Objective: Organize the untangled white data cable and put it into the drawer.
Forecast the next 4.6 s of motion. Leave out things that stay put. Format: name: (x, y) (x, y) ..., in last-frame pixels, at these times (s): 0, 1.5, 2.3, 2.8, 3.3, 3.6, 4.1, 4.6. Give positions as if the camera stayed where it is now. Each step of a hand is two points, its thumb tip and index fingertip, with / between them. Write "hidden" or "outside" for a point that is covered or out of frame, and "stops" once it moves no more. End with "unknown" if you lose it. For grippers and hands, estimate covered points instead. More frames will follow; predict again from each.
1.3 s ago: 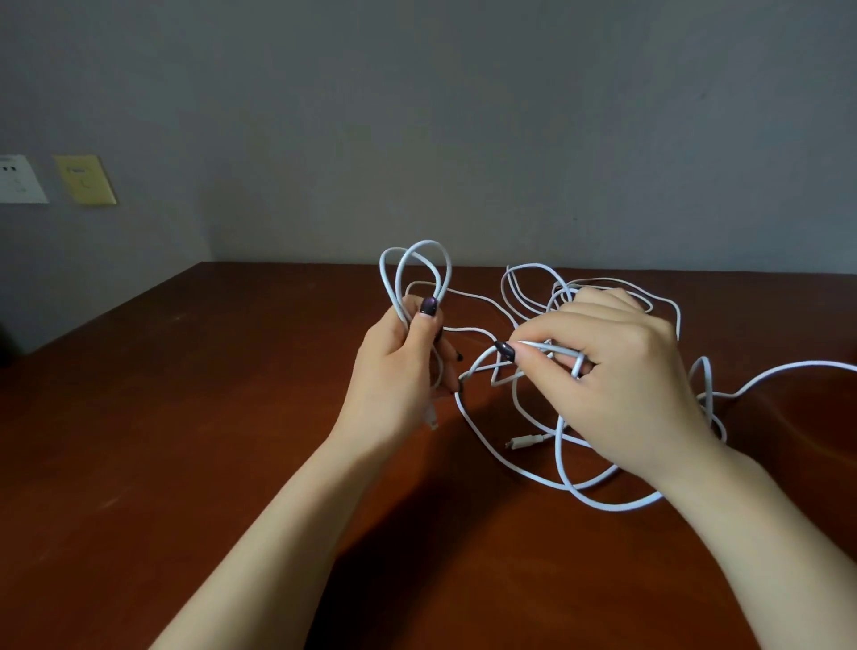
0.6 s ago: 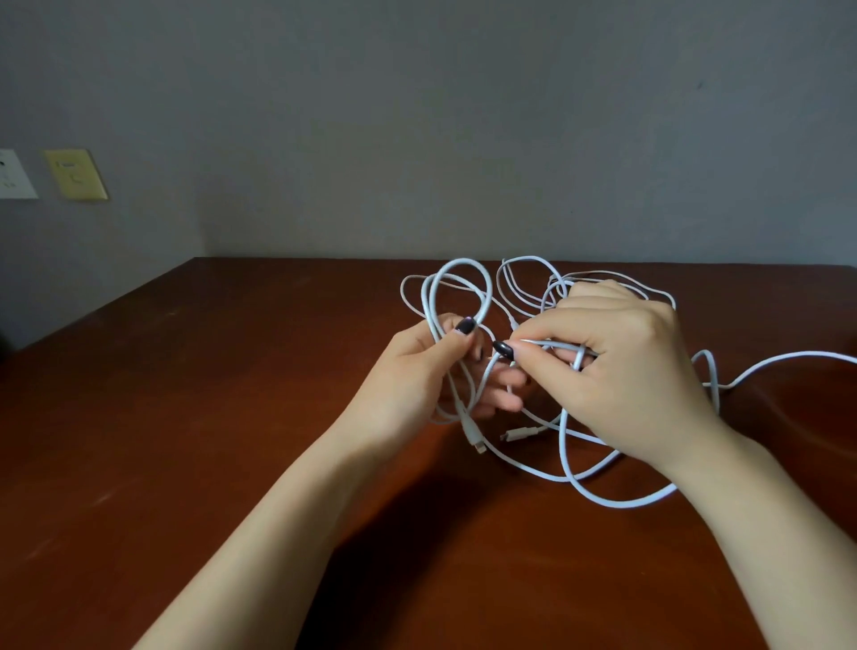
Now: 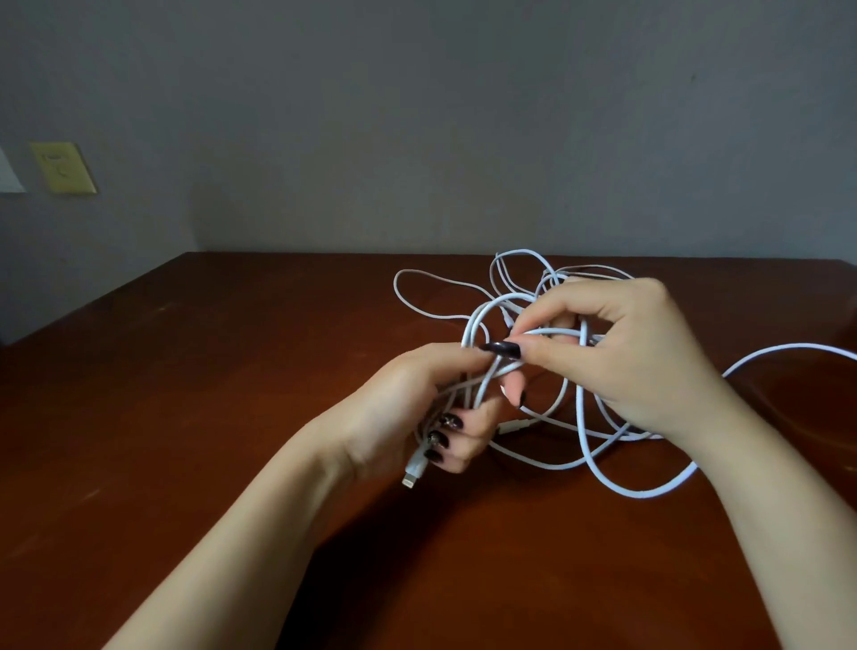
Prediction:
white data cable: (485, 362) (482, 408) (425, 300) (469, 314) (493, 339) (462, 309) (450, 332) (449, 315)
left hand: (508, 357)/(520, 404) (497, 360)/(483, 424) (405, 266)/(430, 309) (449, 267)/(495, 339) (481, 309)/(495, 389) (444, 301)/(450, 338) (457, 330)/(491, 346) (455, 308)/(481, 341)
right hand: (507, 345)/(509, 349) (481, 381)/(481, 396) (484, 329)/(470, 262) (511, 293)/(508, 378) (531, 275)/(528, 376) (515, 304)/(493, 277) (478, 354)/(473, 278) (497, 336)/(485, 292)

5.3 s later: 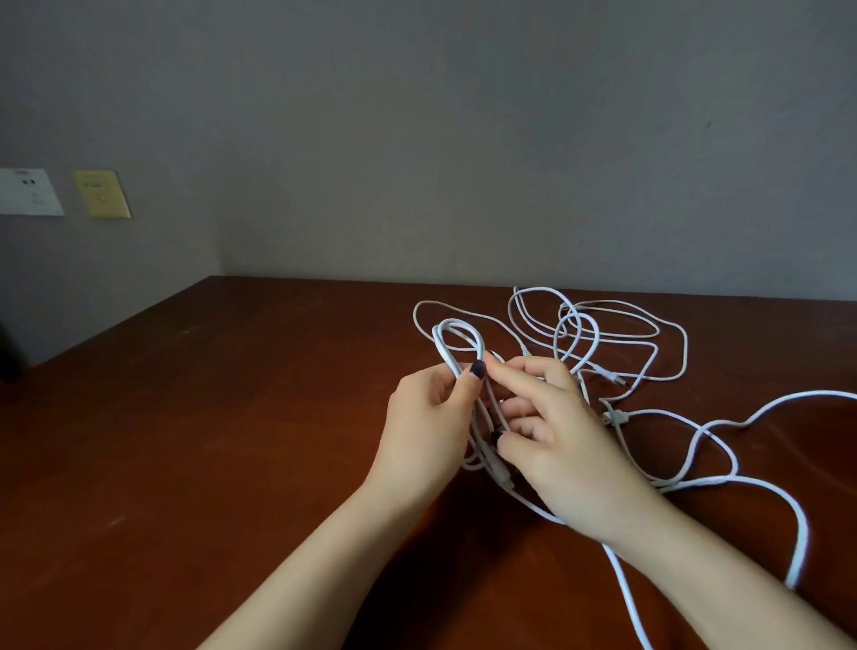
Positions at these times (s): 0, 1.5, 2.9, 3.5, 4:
white data cable: (466, 367) (416, 354) (377, 346) (431, 342) (503, 399)
left hand: (480, 356)/(489, 396) (414, 328)/(436, 320) (369, 319)/(387, 311) (440, 322)/(450, 353) (513, 380)/(524, 397)
right hand: (497, 427)/(469, 352) (519, 373)/(495, 384) (501, 419)/(514, 445) (565, 332)/(554, 327) (538, 356)/(525, 345)

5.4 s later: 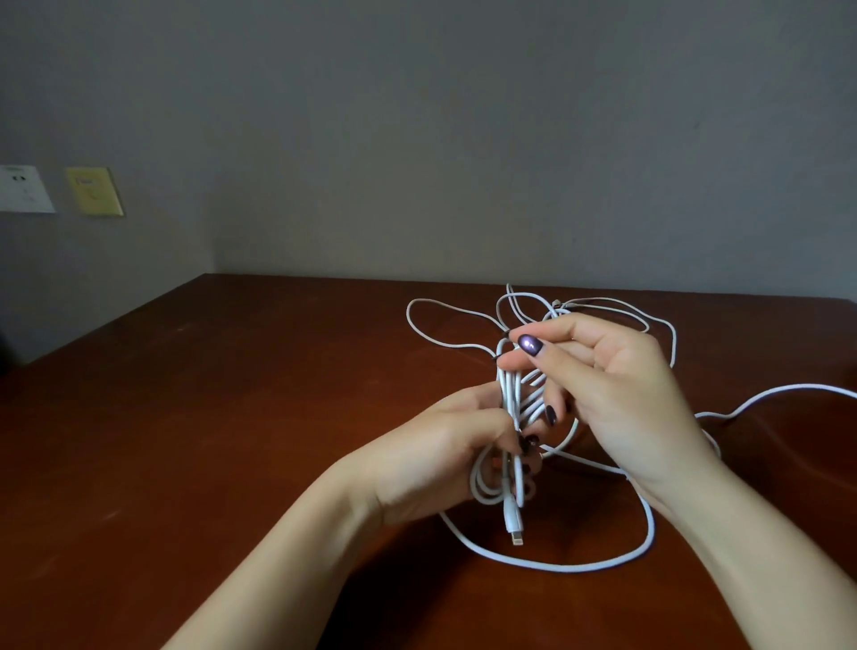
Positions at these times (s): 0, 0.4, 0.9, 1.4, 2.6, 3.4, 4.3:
white data cable: (513, 409) (504, 413) (514, 376) (436, 357) (439, 332) (513, 404) (540, 426)
left hand: (516, 457)/(551, 432) (524, 430)/(531, 452) (515, 363)/(513, 404) (433, 339)/(461, 349) (457, 338)/(474, 357) (553, 409)/(538, 458) (567, 437)/(586, 464)
right hand: (524, 340)/(510, 343) (526, 340)/(509, 339) (557, 313)/(553, 321) (489, 397)/(464, 314) (445, 443)/(450, 322) (520, 333)/(520, 332) (536, 337)/(539, 348)

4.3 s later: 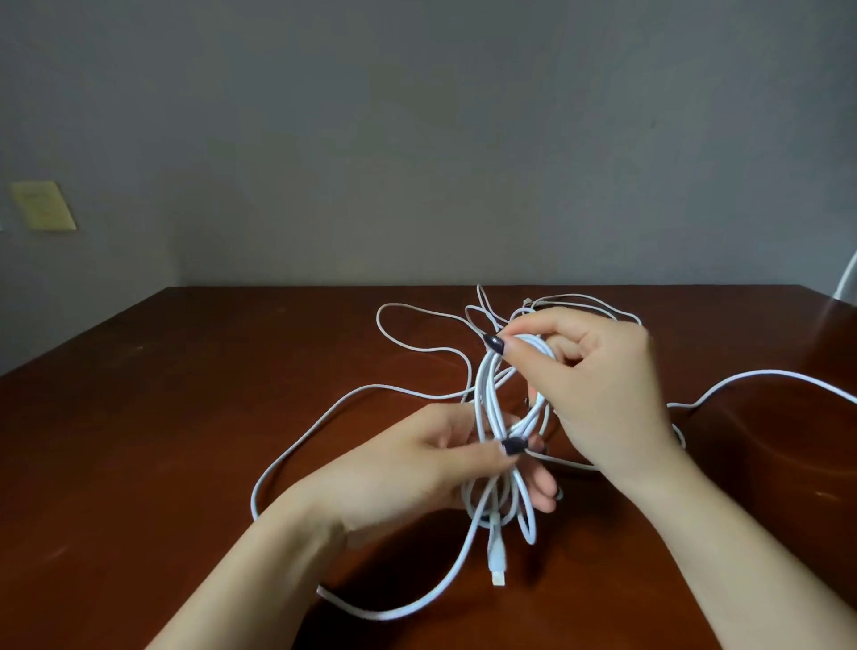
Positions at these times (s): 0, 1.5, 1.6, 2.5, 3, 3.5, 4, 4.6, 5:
white data cable: (502, 429) (499, 435) (498, 447) (394, 339) (319, 316) (302, 337) (347, 349) (451, 398) (456, 409)
right hand: (495, 338)/(498, 350) (501, 333)/(507, 343) (490, 339)/(498, 349) (526, 330)/(473, 351) (374, 494)/(346, 486) (473, 351)/(464, 377) (451, 404)/(478, 412) (478, 374)/(474, 374) (487, 376)/(485, 380)

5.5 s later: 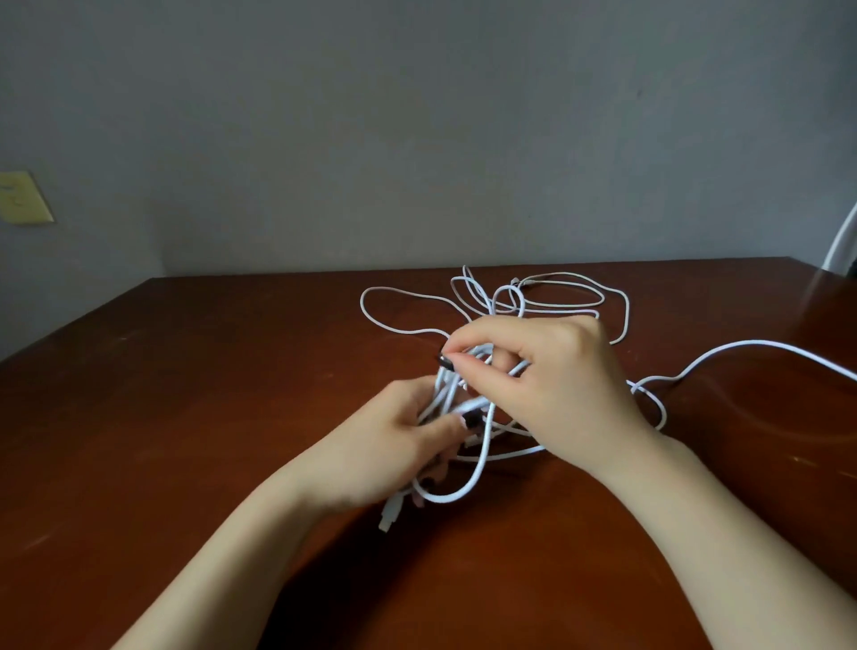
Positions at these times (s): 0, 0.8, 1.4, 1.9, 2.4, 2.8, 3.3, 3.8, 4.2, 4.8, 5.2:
white data cable: (455, 409) (365, 341) (318, 327) (266, 308) (366, 335) (330, 317) (389, 343) (409, 342) (413, 346) (448, 385) (456, 388)
left hand: (467, 413)/(469, 428) (386, 327)/(398, 340) (332, 310)/(334, 317) (300, 299)/(297, 319) (382, 326)/(375, 359) (347, 300)/(358, 318) (405, 325)/(406, 355) (422, 337)/(415, 365) (420, 347)/(415, 372) (467, 387)/(437, 413) (460, 373)/(448, 425)
right hand: (451, 344)/(447, 350) (505, 287)/(495, 316) (560, 366)/(553, 391) outside/(529, 21) (517, 333)/(502, 342) (407, 365)/(395, 387) (406, 453)/(432, 477) (461, 390)/(474, 392) (424, 437)/(432, 428) (477, 378)/(482, 374) (484, 381)/(491, 385)

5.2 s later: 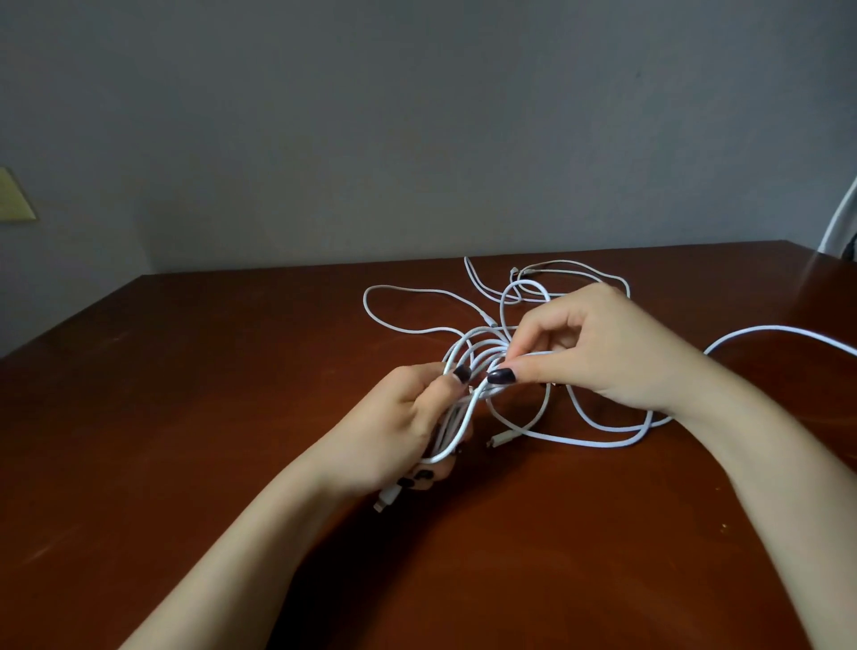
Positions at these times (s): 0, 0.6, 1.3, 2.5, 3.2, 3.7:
white data cable: (466, 382) (474, 383) (484, 356) (410, 317) (441, 343) (433, 338)
left hand: (469, 366)/(458, 420) (506, 420)/(462, 434) (490, 379)/(482, 369) (391, 314)/(423, 351) (428, 346)/(446, 383) (425, 337)/(465, 367)
right hand: (494, 374)/(502, 378) (460, 371)/(466, 355) (477, 322)/(525, 358) (496, 332)/(458, 292) (469, 405)/(476, 412) (456, 386)/(452, 394)

